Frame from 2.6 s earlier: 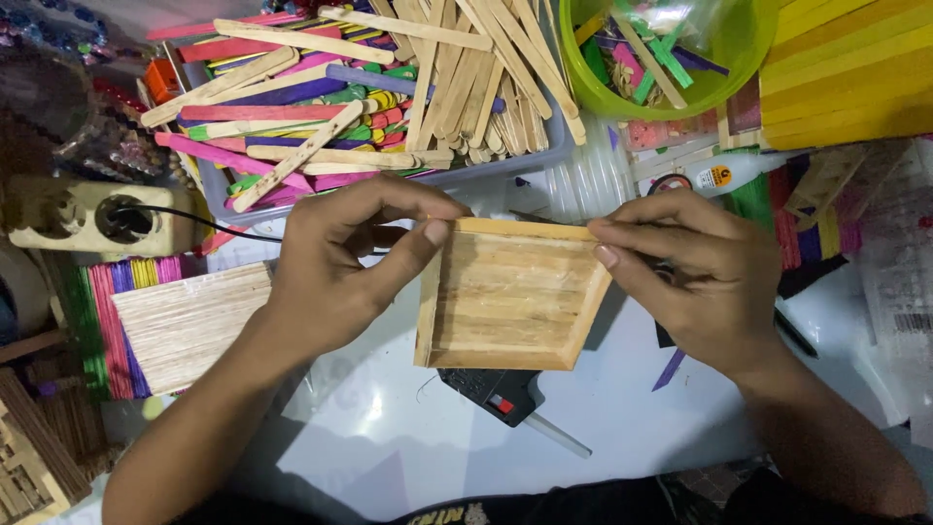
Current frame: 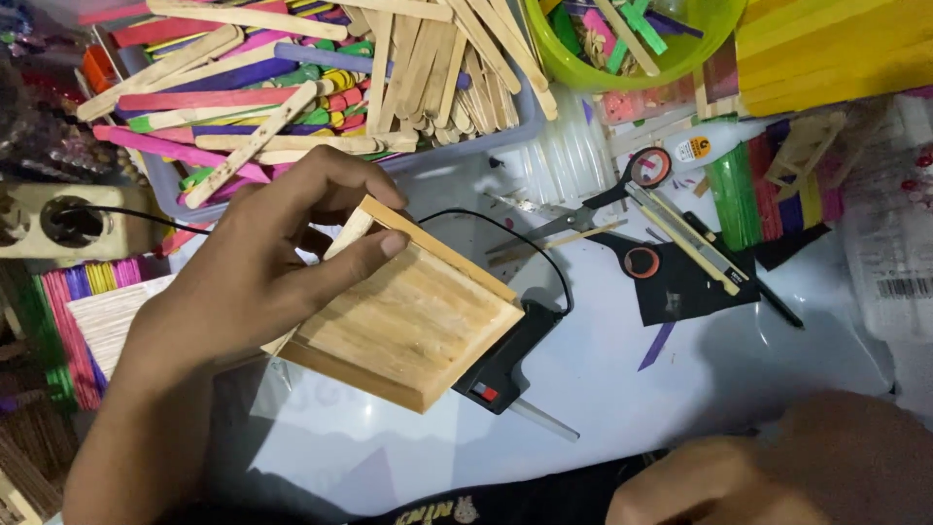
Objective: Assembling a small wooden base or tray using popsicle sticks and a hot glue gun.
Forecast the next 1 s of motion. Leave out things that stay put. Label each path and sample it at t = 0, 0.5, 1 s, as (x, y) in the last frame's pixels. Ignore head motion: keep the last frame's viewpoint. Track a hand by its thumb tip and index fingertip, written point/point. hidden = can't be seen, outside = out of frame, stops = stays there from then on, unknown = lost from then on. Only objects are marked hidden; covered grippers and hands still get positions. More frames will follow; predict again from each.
wooden popsicle-stick tray: (397, 309) (386, 328) (401, 335)
left hand: (394, 243)/(395, 206) (402, 276)/(392, 218) (421, 266)/(398, 216)

